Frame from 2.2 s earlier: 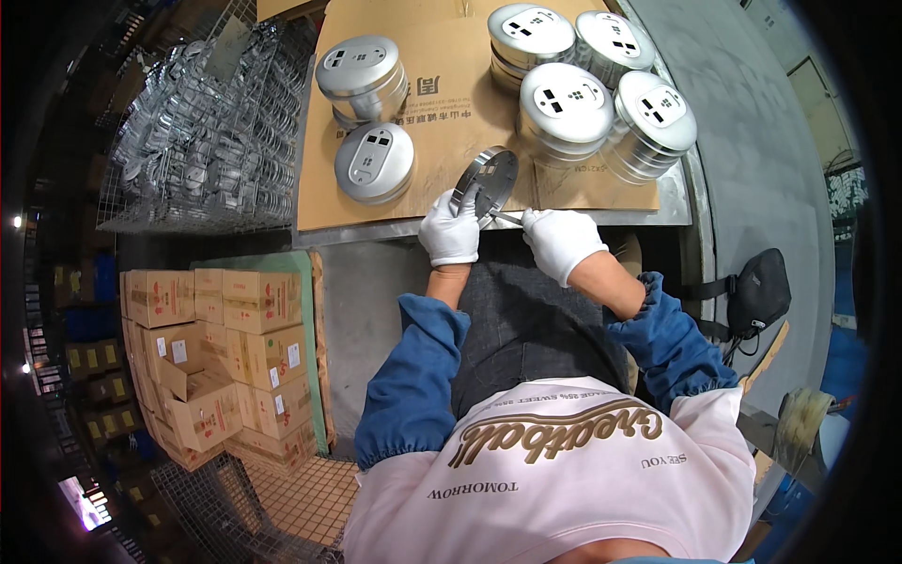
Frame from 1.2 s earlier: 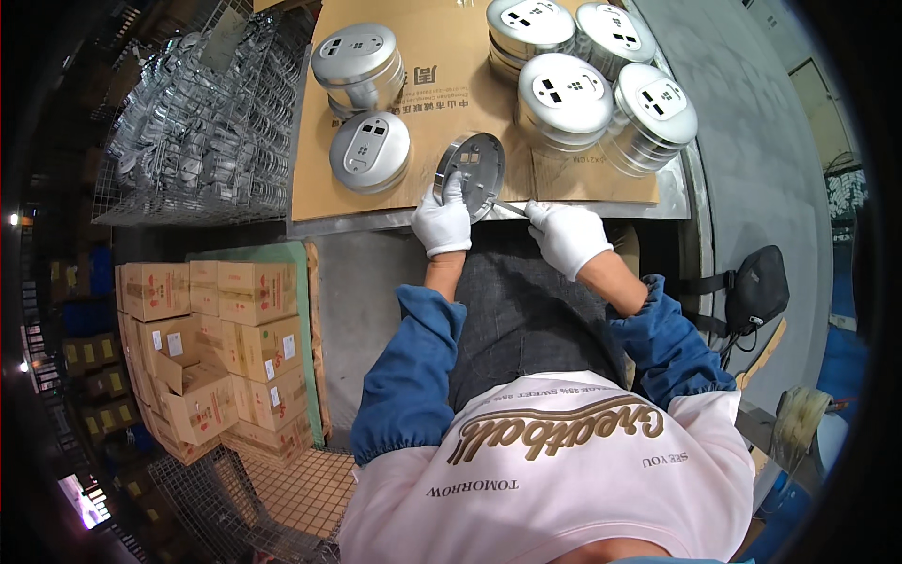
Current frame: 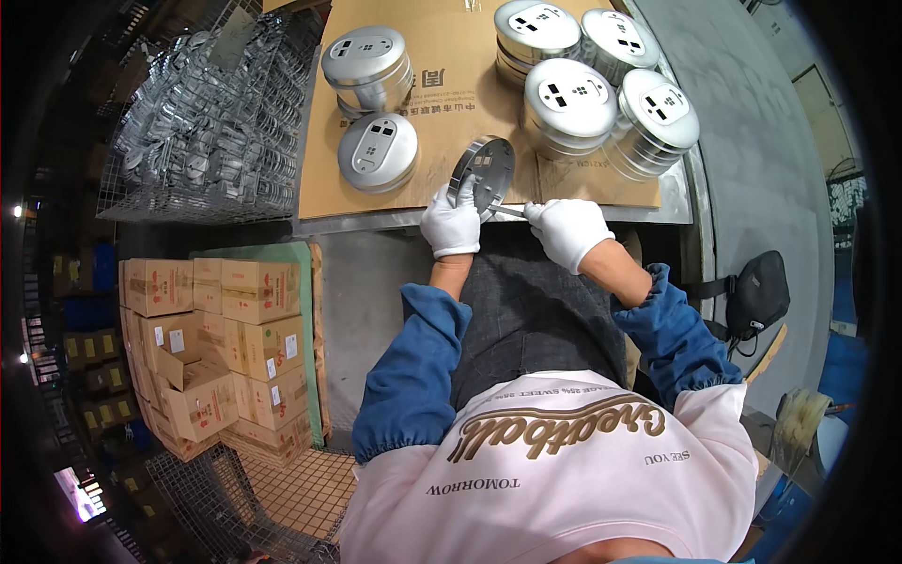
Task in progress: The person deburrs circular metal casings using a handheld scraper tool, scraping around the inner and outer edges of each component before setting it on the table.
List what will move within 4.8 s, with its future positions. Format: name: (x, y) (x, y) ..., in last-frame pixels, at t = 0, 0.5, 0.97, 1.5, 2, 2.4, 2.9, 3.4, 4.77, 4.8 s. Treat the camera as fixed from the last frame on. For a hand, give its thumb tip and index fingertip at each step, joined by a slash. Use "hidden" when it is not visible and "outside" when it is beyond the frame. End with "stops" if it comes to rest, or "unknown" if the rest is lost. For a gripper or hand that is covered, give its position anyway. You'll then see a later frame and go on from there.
round silver metal casing: (482, 178) (476, 177) (471, 179) (473, 180) (456, 186) (454, 214) (463, 184) (477, 185) (473, 191) (472, 191)
thin metal scraper tool: (513, 211) (507, 212) (510, 218) (503, 209) (505, 219) (508, 215) (507, 215) (499, 217) stops
left hand: (471, 176)/(463, 184) (465, 175)/(458, 183) (455, 175)/(448, 185) (458, 179)/(451, 185) (437, 192)/(421, 186) (435, 194)/(436, 208) (445, 181)/(435, 201) (461, 189)/(450, 202) (459, 196)/(449, 205) (459, 197)/(450, 206)
right hand: (543, 227)/(542, 220) (543, 223)/(534, 215) (536, 241)/(527, 222) (540, 223)/(531, 217) (541, 243)/(522, 218) (539, 241)/(524, 214) (542, 236)/(534, 225) (531, 234)/(525, 228) stops

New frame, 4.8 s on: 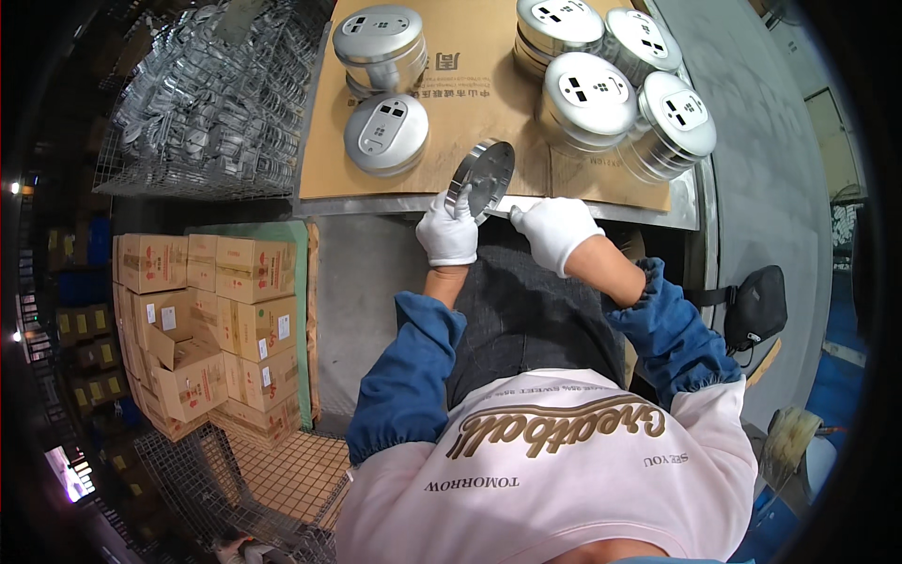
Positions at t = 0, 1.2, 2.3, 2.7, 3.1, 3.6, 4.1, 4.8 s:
round silver metal casing: (481, 180) (456, 179) (457, 187) (458, 179) (479, 170) (490, 166) (543, 69) (587, 92)
thin metal scraper tool: (502, 214) (510, 211) (508, 212) (520, 202) (524, 204) (514, 201) (555, 204) (561, 229)
left hand: (467, 185)/(456, 194) (435, 179)/(420, 173) (445, 168)/(430, 177) (435, 169)/(436, 173) (464, 155)/(451, 173) (480, 152)/(461, 164) (515, 98)/(529, 60) (591, 141)/(592, 92)
right hand: (540, 233)/(526, 222) (539, 236)/(528, 215) (543, 234)/(527, 216) (543, 229)/(530, 206) (557, 223)/(543, 208) (549, 217)/(538, 209) (569, 236)/(568, 210) (568, 258)/(572, 232)

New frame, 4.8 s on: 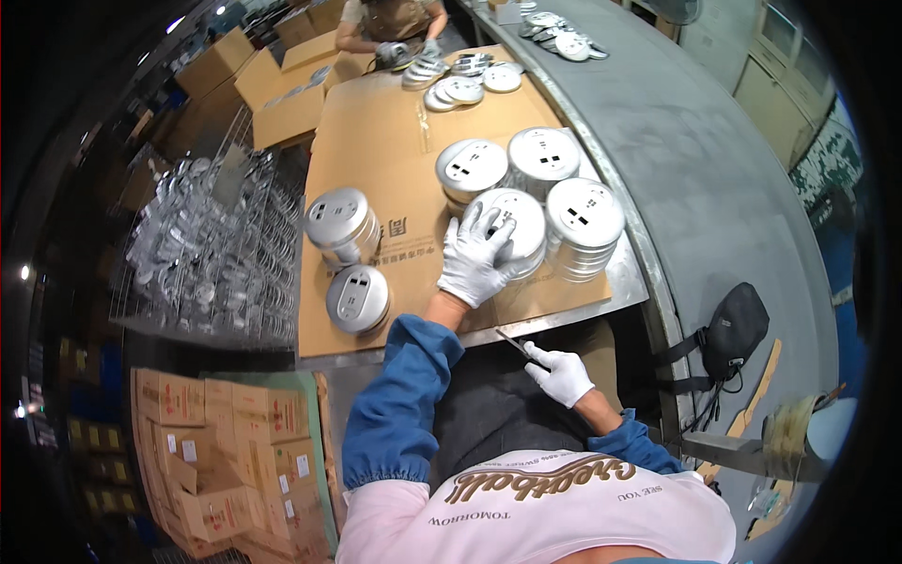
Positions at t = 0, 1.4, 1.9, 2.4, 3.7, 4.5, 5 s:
round silver metal casing: (357, 298) (381, 312) (440, 330) (431, 330) (439, 299) (447, 297) (448, 298)
thin metal scraper tool: (517, 345) (496, 360) (506, 354) (506, 355) (475, 318) (467, 318) (464, 314)
left hand: (519, 267)/(509, 225) (356, 295)/(369, 285) (403, 334)/(432, 322) (411, 331)/(405, 326) (429, 295)/(415, 276) (439, 292)/(430, 273) (435, 291)/(426, 275)
right hand: (529, 368)/(528, 345) (509, 383)/(508, 360) (515, 378)/(517, 354) (517, 380)/(519, 358) (509, 329)/(501, 322) (498, 324)/(498, 324) (492, 322)/(491, 321)

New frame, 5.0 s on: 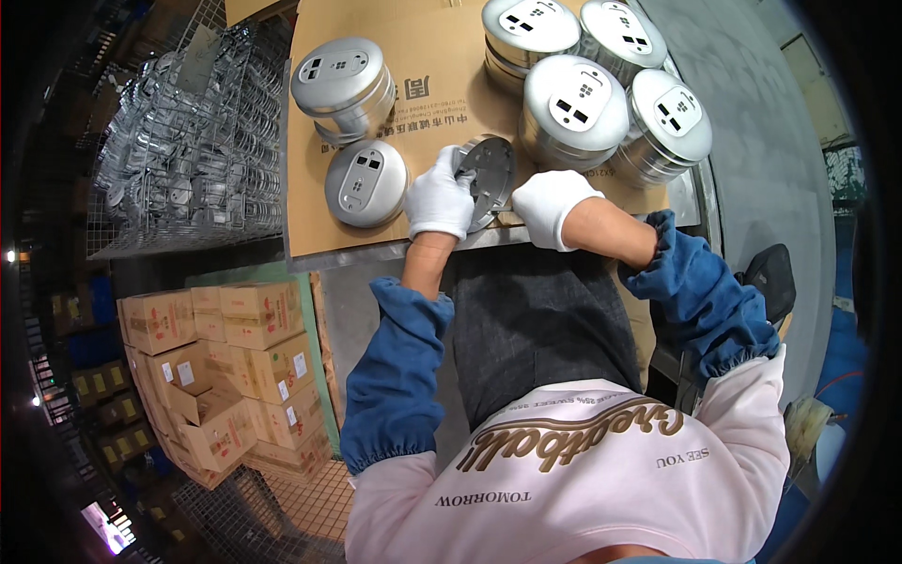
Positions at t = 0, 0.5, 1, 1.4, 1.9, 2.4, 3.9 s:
round silver metal casing: (483, 183) (472, 185) (479, 189) (486, 188) (473, 192) (447, 219) (459, 202)
thin metal scraper tool: (507, 207) (512, 220) (516, 222) (510, 221) (508, 223) (515, 230) (496, 235)
left hand: (466, 173)/(454, 152) (457, 173)/(441, 158) (466, 183)/(450, 169) (474, 185)/(461, 168) (455, 186)/(438, 172) (425, 211)/(424, 206) (445, 202)/(431, 205)
right hand: (544, 222)/(539, 218) (548, 252)/(529, 218) (556, 234)/(540, 219) (547, 231)/(533, 218) (542, 247)/(528, 227) (547, 256)/(534, 225) (531, 263)/(519, 241)

